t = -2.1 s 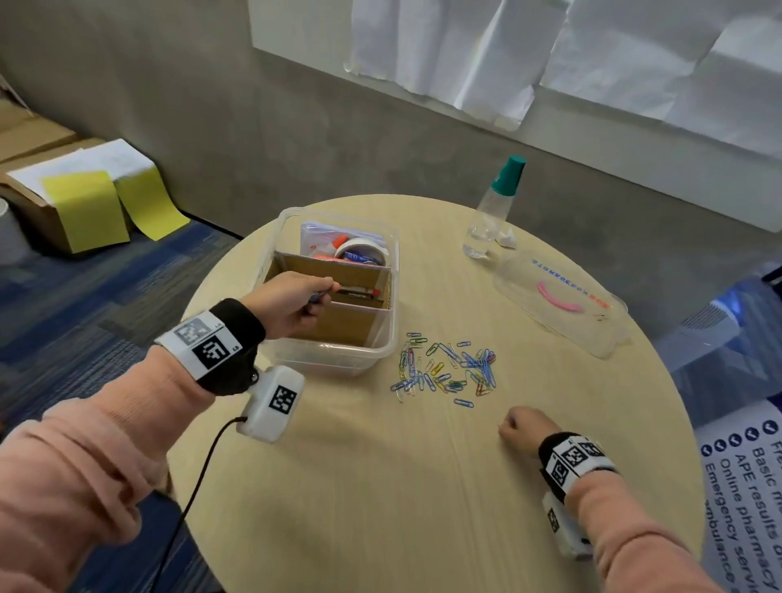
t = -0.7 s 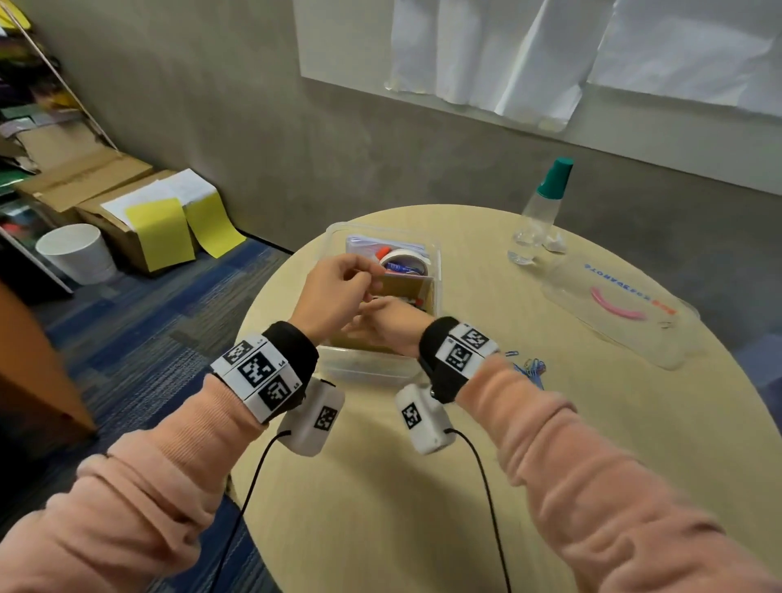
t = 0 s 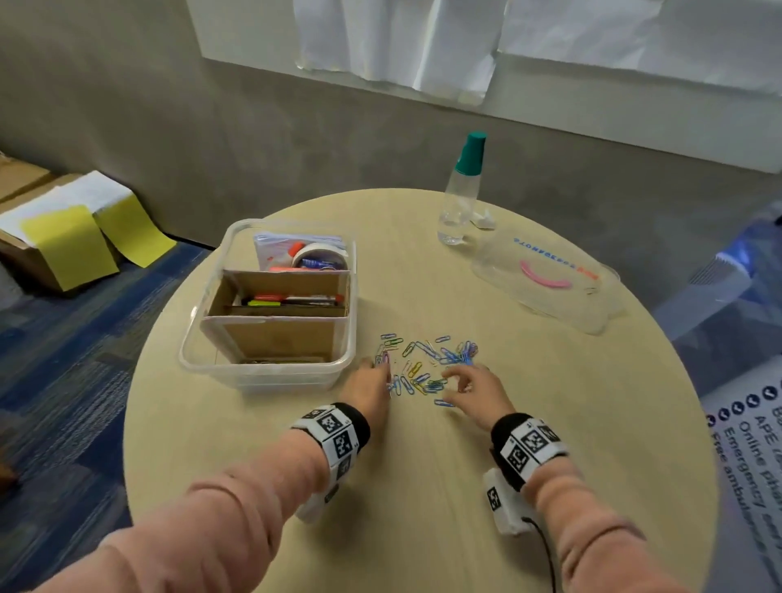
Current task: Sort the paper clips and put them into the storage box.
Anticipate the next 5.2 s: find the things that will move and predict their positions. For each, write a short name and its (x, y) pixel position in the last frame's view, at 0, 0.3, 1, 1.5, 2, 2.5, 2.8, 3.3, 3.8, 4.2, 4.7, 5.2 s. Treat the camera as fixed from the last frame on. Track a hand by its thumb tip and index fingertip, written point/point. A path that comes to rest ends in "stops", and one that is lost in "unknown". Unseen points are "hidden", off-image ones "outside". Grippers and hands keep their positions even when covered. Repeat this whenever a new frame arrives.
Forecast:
small bunch of colored paper clips: (433, 385) (434, 384) (474, 399) (460, 402) (445, 405) (430, 409) (435, 407) (444, 405) (452, 402) (446, 398) hidden hidden
left hand: (383, 388)/(386, 373) (368, 383)/(371, 379) (381, 384)/(385, 388) (380, 395)/(374, 386) (375, 392)/(379, 402) (353, 386)/(354, 406) (365, 411)/(367, 399) (355, 402)/(351, 400) (374, 377)/(381, 387) (395, 362)/(384, 379) (402, 382)/(385, 385) (387, 402)/(387, 402)
right hand: (443, 396)/(440, 378) (430, 387)/(429, 379) (469, 379)/(465, 385) (451, 386)/(442, 397) (449, 419)/(455, 424) (422, 389)/(419, 391) (379, 428)/(378, 425) (404, 416)/(407, 430) (444, 384)/(443, 386) (433, 380)/(429, 382) (415, 386)/(425, 383) (430, 407)/(435, 417)

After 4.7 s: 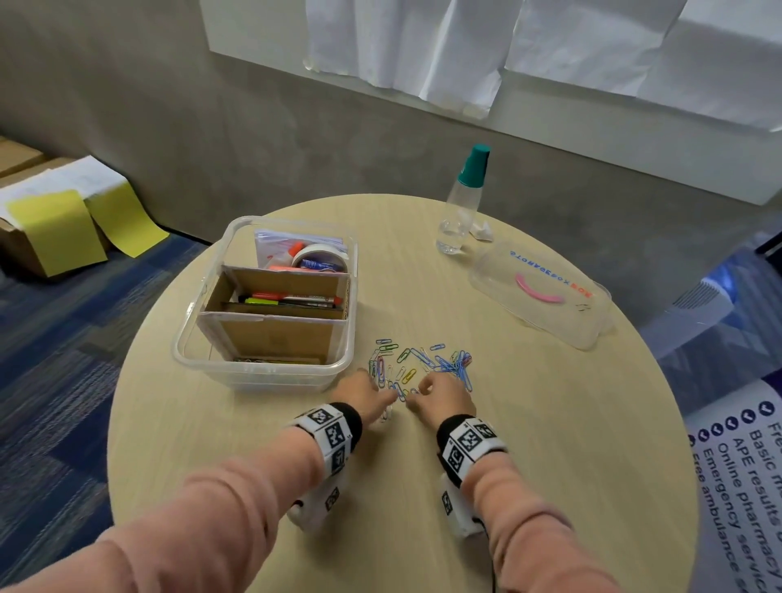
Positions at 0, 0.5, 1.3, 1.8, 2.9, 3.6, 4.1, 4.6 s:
small bunch of colored paper clips: hidden hidden (440, 428) (396, 363) hidden hidden hidden hidden
left hand: (396, 388)/(379, 390) (380, 408)/(380, 408) (376, 315)/(361, 340) (269, 328)/(269, 345) (388, 391)/(397, 388) (340, 406)/(345, 399) (333, 418)/(332, 413) (370, 382)/(372, 389)
right hand: (408, 393)/(419, 390) (423, 414)/(427, 425) (431, 404)/(425, 416) (378, 340)/(371, 355) (442, 370)/(434, 371) (392, 384)/(401, 383) (416, 397)/(416, 410) (412, 387)/(420, 398)

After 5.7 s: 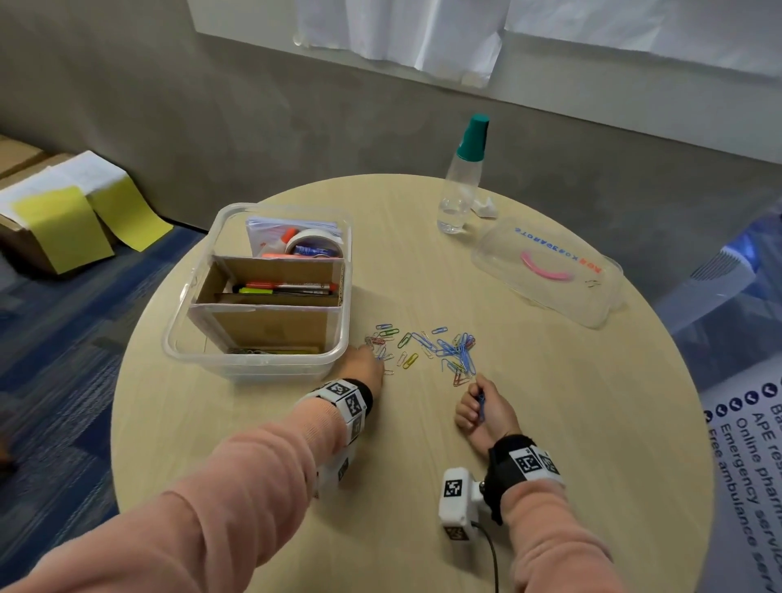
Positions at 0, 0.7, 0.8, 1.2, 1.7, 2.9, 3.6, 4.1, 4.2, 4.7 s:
bunch of mostly blue paper clips: (457, 350) (457, 350) (457, 350) (457, 350) (457, 350) (457, 350) (475, 355) (523, 344) (521, 356) (538, 382)
small bunch of blue paper clips: (480, 401) (483, 398) (483, 399) (431, 368) (344, 315) hidden hidden hidden hidden hidden
small bunch of blue paper clips: hidden (358, 365) (339, 354) hidden hidden hidden hidden hidden hidden hidden
left hand: (377, 358)/(367, 358) (374, 348)/(375, 349) (354, 337)/(371, 333) (267, 321)/(278, 325) (209, 305)/(231, 291) (416, 361)/(436, 360) (447, 346)/(444, 345) (442, 362)/(441, 354) (448, 360)/(452, 360) (454, 328)/(454, 346)
right hand: (474, 375)/(476, 394) (478, 378)/(477, 396) (478, 378)/(477, 396) (463, 378)/(465, 394) (324, 296)/(313, 312) (474, 377)/(473, 365) (478, 364)/(483, 362) (519, 335)/(515, 336) (518, 337)/(510, 341) (524, 364)/(533, 386)

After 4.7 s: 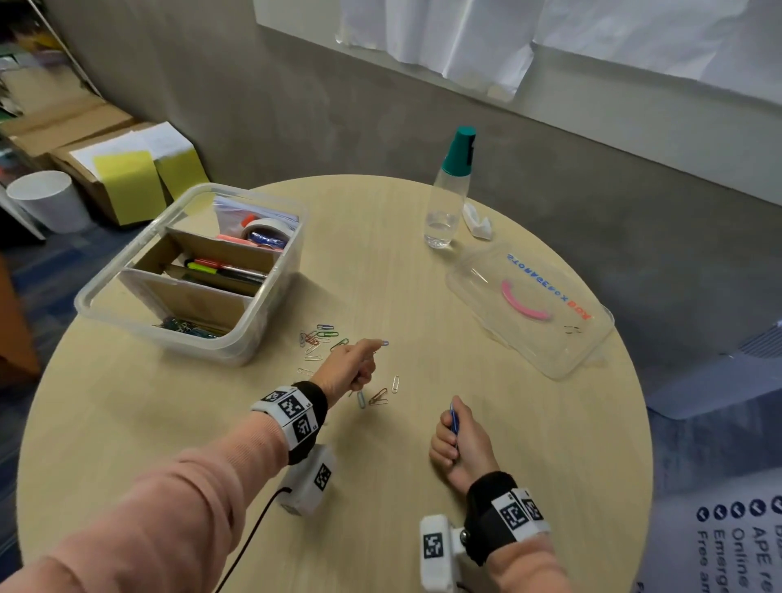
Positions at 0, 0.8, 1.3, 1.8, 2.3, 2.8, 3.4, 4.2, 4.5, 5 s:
bunch of mostly blue paper clips: (455, 421) (467, 432) (465, 431) (463, 427) (462, 426) (465, 413) (213, 270) hidden hidden hidden
left hand: (377, 343)/(363, 361) (386, 400)/(376, 389) (383, 341)/(386, 345) (405, 366)/(388, 371) (397, 388)/(391, 387) (300, 303)/(284, 308) (176, 269)/(183, 288) (151, 250)/(172, 263) (309, 328)/(329, 328) (309, 341)/(316, 325)
right hand: (451, 398)/(447, 424) (461, 409)/(463, 429) (460, 407)/(459, 427) (458, 404)/(457, 422) (459, 402)/(455, 418) (474, 392)/(456, 403) (205, 242)/(184, 269) (312, 277)/(286, 266) (377, 358)/(371, 343) (376, 346)/(376, 347)

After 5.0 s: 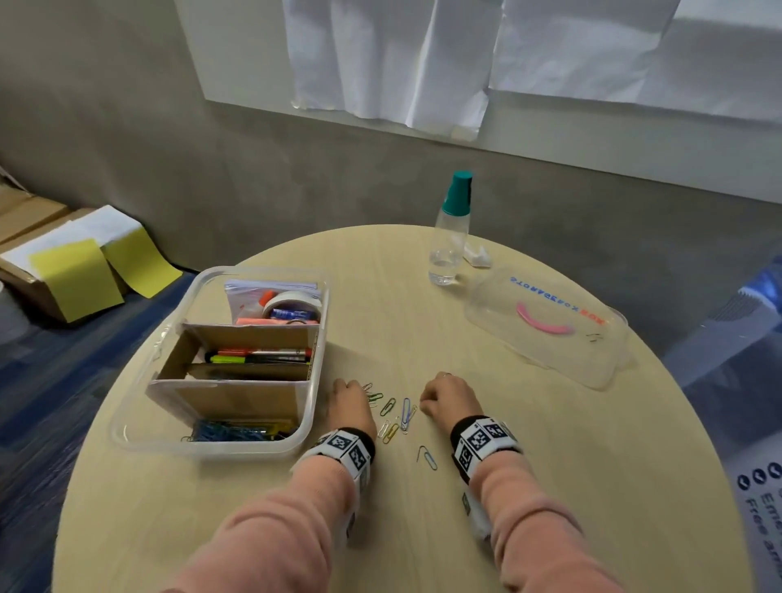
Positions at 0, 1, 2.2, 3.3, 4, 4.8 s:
left hand: (355, 410)/(356, 391) (365, 408)/(371, 420) (373, 460)/(368, 457) (378, 467)/(371, 460) (351, 461)/(352, 456) (234, 357)/(240, 367)
right hand: (424, 398)/(422, 399) (397, 412)/(415, 415) (412, 457)/(425, 456) (465, 452)/(464, 480) (459, 456)/(459, 484) (451, 438)/(442, 461)

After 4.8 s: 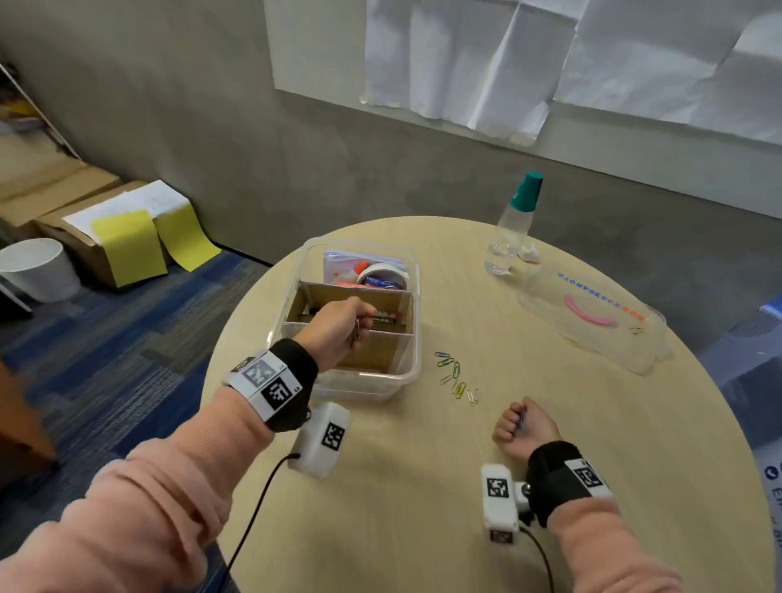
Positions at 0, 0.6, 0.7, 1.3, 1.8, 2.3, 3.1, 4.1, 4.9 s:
few green and blue paper clips: (447, 362) hidden hidden hidden hidden (459, 369) (462, 374) hidden hidden
left hand: (365, 305)/(376, 312) (335, 309)/(353, 316) (337, 310)/(354, 318) (487, 339)/(492, 328) (452, 371)/(451, 366) (443, 389)/(446, 383) (457, 374)/(473, 368) (456, 399)/(448, 402) (435, 297)/(434, 313)
right hand: (520, 397)/(518, 411) (366, 320)/(359, 324) (369, 319)/(360, 332) (478, 385)/(485, 391) (501, 396)/(489, 392) (508, 414)/(495, 405) (527, 395)/(522, 395) (571, 411)/(573, 412) (526, 411)/(530, 419)

